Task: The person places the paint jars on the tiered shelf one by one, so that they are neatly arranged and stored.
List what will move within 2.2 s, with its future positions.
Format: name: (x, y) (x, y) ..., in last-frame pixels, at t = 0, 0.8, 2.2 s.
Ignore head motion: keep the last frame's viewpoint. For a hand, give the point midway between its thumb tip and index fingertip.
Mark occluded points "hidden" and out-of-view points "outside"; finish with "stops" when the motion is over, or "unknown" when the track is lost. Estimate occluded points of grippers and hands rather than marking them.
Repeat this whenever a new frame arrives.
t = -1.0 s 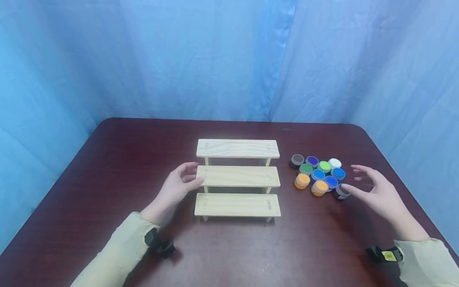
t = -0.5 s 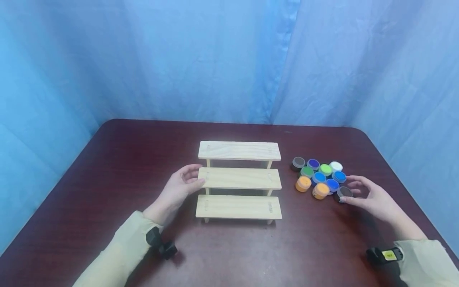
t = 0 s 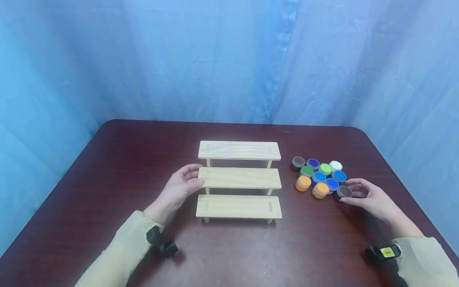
dark brown paint jar: (344, 194) (344, 194) (329, 140)
right hand: (344, 190) (343, 192) (330, 138)

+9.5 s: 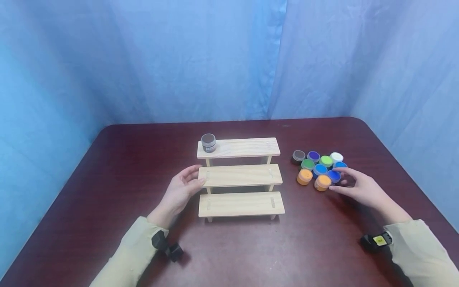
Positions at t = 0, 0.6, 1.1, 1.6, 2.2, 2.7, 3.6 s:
royal blue paint jar: (334, 178) (336, 181) (338, 184) (340, 185) (347, 181) (353, 174) (340, 161)
right hand: (333, 178) (333, 179) (336, 182) (339, 182) (348, 177) (355, 170) (341, 159)

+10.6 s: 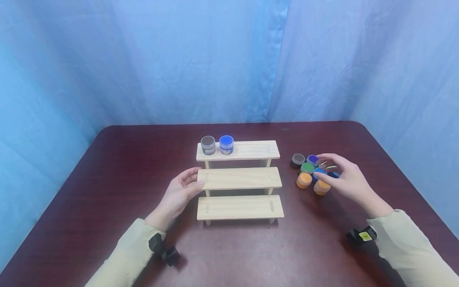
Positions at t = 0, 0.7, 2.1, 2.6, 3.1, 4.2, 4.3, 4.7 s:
orange paint jar: (321, 188) (321, 188) (323, 187) (323, 188) (324, 188) (327, 165) (324, 163) (310, 155)
right hand: (317, 166) (328, 177) (320, 185) (321, 186) (321, 185) (328, 164) (325, 161) (310, 153)

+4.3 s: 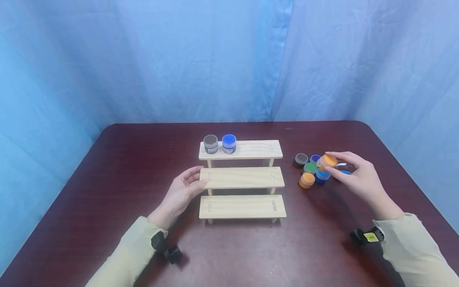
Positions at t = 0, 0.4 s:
orange paint jar: (327, 163) (314, 155)
right hand: (328, 161) (313, 152)

